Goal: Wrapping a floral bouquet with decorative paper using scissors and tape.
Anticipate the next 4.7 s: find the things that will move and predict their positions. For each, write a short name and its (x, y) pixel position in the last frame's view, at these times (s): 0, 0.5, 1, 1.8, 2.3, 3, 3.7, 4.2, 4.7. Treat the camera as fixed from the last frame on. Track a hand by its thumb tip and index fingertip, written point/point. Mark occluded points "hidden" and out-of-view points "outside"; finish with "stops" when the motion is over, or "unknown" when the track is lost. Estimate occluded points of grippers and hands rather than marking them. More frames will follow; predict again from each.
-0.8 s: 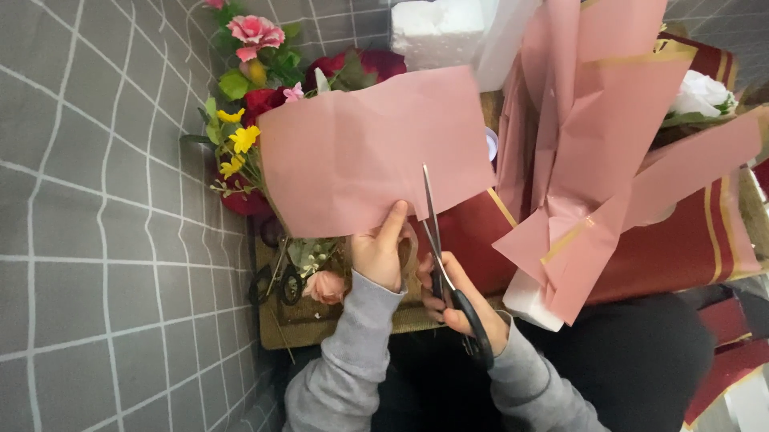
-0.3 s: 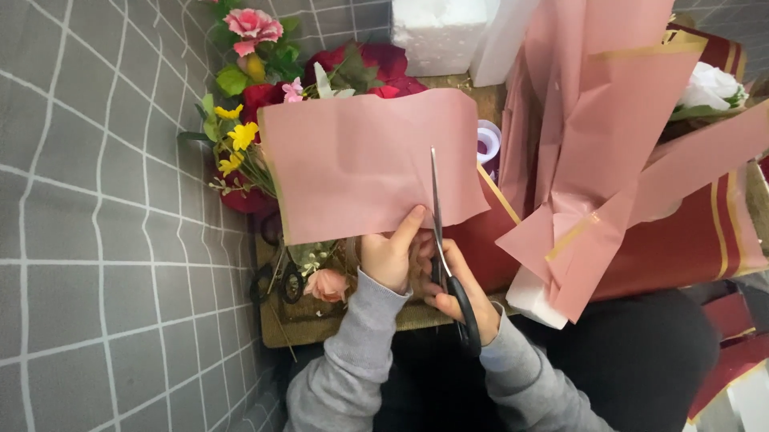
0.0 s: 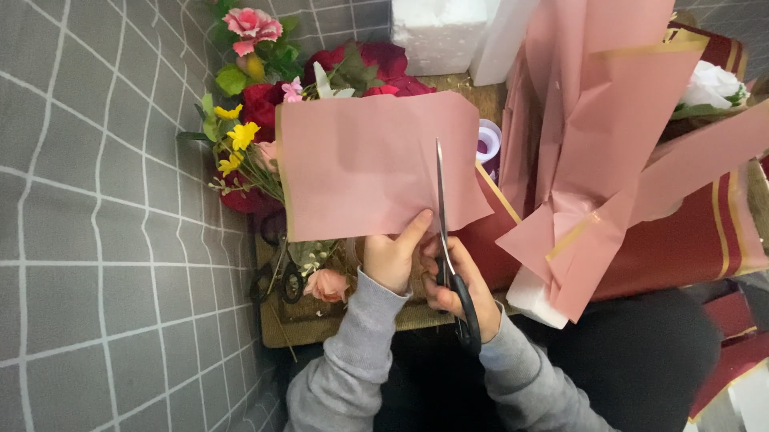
pink wrapping paper sheet with gold edge: (380, 167) (377, 173) (390, 176) (388, 175) (395, 178) (397, 185) (396, 183) (398, 187) (391, 203)
large black-handled scissors: (447, 258) (448, 257) (458, 250) (458, 246) (466, 244) (462, 240) stops
left hand: (433, 219)/(413, 203) (426, 220)/(423, 216) (432, 232)/(432, 224) (435, 233)/(437, 230) (453, 253)/(432, 221) (456, 259)/(435, 224) (449, 255)/(431, 224) (453, 264)/(440, 237) (440, 265)/(428, 233)
right hand: (438, 295)/(428, 250) (430, 288)/(431, 252) (451, 289)/(446, 243) (441, 281)/(441, 258) (462, 281)/(441, 229) (443, 273)/(444, 231) (472, 272)/(445, 235) (457, 275)/(456, 204) (458, 282)/(451, 210)

